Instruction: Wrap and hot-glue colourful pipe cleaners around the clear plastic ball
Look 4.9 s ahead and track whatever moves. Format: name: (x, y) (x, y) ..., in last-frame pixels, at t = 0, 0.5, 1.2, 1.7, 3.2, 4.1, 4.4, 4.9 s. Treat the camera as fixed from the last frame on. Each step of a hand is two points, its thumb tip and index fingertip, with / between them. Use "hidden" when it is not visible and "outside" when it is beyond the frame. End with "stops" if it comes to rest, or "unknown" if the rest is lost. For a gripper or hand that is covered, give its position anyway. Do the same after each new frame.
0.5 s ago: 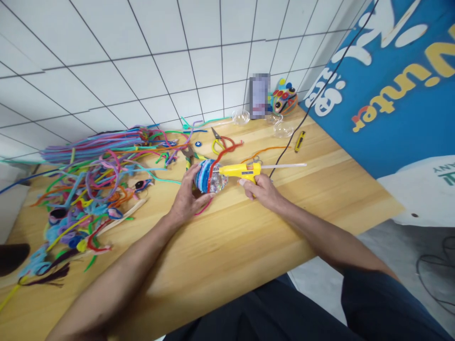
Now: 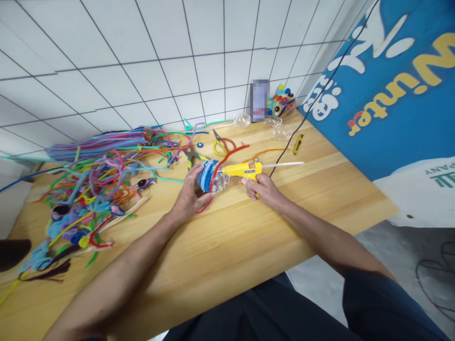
yellow hot glue gun: (245, 170) (245, 168) (276, 143) (273, 148) stops
right hand: (239, 179)/(252, 195) (241, 178)/(251, 195) (272, 149)/(273, 150) (270, 158)/(277, 152) (213, 173)/(216, 170) (215, 175)/(217, 170) stops

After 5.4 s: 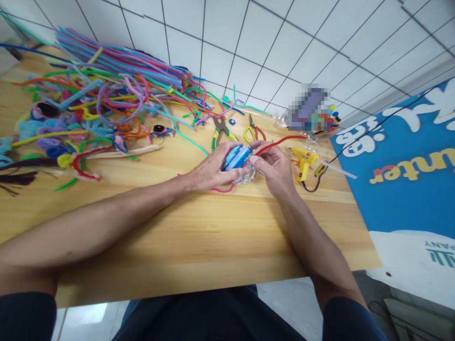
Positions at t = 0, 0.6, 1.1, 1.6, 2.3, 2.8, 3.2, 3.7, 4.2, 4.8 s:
right hand: (249, 158)/(252, 155) (247, 159)/(252, 157) (244, 160)/(252, 157) (248, 157)/(253, 155) (240, 164)/(248, 148) (237, 168)/(245, 144) (236, 168)/(248, 142) (241, 161)/(254, 140) (239, 163)/(252, 140) (239, 163)/(250, 140)

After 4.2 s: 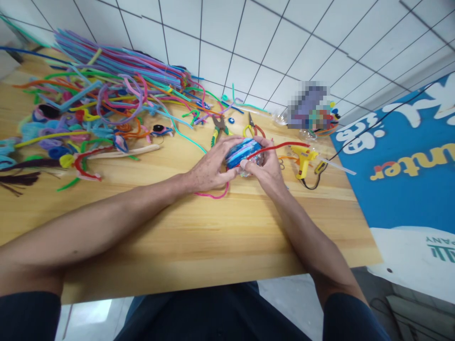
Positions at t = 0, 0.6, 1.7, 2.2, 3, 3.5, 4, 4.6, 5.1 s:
red pipe cleaner: (268, 149) (267, 148) (268, 148) (269, 146) (267, 146) (255, 134) (251, 132) (247, 128) (246, 126)
left hand: (242, 172)/(249, 142) (241, 175)/(250, 143) (243, 175)/(247, 141) (236, 151)/(232, 156) (239, 169)/(243, 143) (240, 166)/(241, 143) (238, 163)/(238, 140) stops
right hand: (238, 162)/(252, 138) (238, 161)/(249, 138) (240, 160)/(252, 137) (244, 157)/(255, 135) (242, 159)/(249, 136) (246, 158)/(242, 140) (236, 164)/(242, 141) (276, 165)/(271, 163) (275, 167)/(272, 169)

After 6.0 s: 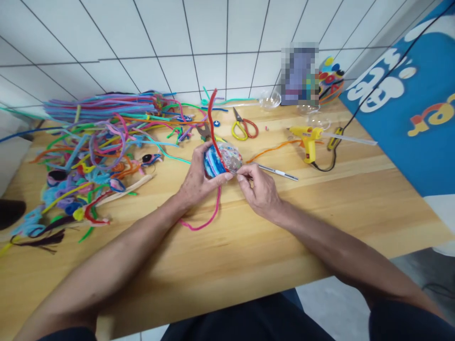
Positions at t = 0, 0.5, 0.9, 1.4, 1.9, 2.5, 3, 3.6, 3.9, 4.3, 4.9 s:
small metal scissors: (239, 175) (240, 174) (241, 179) (238, 174) (238, 171) (245, 160) (247, 159) (256, 179) (258, 182) (258, 193) (258, 195)
red pipe cleaner: (212, 128) (207, 128) (205, 127) (204, 127) (207, 126) (209, 127) (220, 134) (211, 124) (213, 124) stops
right hand: (239, 176)/(235, 176) (237, 177)/(237, 178) (236, 180)/(234, 182) (237, 176)/(234, 178) (237, 173)/(235, 175) (245, 166)/(246, 166) (247, 162)/(248, 163) (248, 164)/(249, 164) (246, 164)/(251, 169) (252, 175)/(251, 170) (263, 151)/(266, 152)

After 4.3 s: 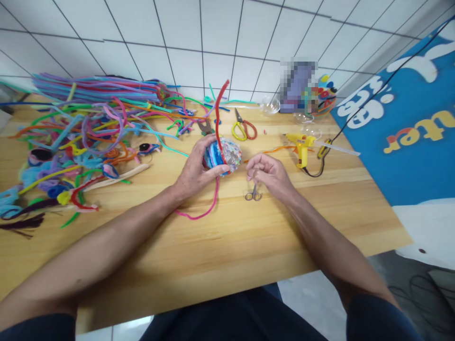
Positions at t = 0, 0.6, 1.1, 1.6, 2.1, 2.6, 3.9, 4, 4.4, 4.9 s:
red pipe cleaner: (217, 120) (219, 121) (218, 123) (222, 121) (223, 123) (228, 125) (243, 139) stops
left hand: (229, 171)/(218, 137) (228, 170)/(219, 138) (228, 170)/(219, 137) (230, 170)/(221, 138) (230, 170)/(221, 139) (230, 172)/(224, 139) (228, 171)/(232, 149) stops
right hand: (249, 173)/(248, 168) (263, 151)/(264, 153) (272, 149)/(269, 157) (296, 160)/(300, 167) (289, 138)/(291, 123) (231, 159)/(232, 145) (226, 151)/(230, 151) (226, 152)/(230, 151) (226, 154)/(226, 154) (227, 154)/(230, 155)

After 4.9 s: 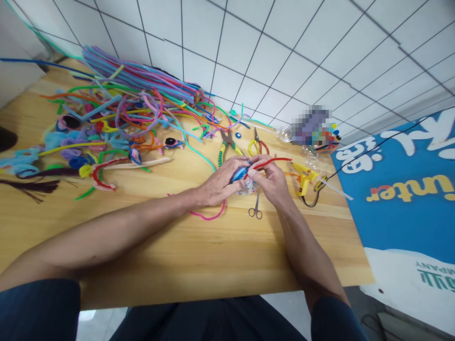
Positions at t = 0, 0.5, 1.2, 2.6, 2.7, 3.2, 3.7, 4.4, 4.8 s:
clear plastic ball wrapped in blue pipe cleaners: (243, 177) (243, 178) (242, 174) (245, 174) (244, 173) (243, 171) (240, 168) stops
yellow hot glue gun: (305, 175) (305, 175) (305, 175) (305, 175) (305, 175) (306, 175) (309, 170) (265, 189) (268, 194)
red pipe cleaner: (264, 163) (265, 164) (263, 166) (260, 161) (263, 162) (261, 164) (255, 160) (257, 155) (265, 166)
left hand: (247, 184)/(253, 167) (249, 195)/(253, 160) (247, 184)/(250, 158) (243, 190)/(252, 160) (242, 188)/(252, 159) (242, 186)/(246, 157) (241, 184)/(242, 153) (239, 182)/(242, 149) (241, 185)/(247, 152)
right hand: (248, 170)/(249, 171) (250, 169)/(252, 169) (246, 174)/(250, 173) (261, 159)/(258, 164) (272, 155)/(261, 158) (298, 184)/(305, 187) (302, 173)/(302, 174) (269, 187)/(259, 180) (268, 196)/(262, 180)

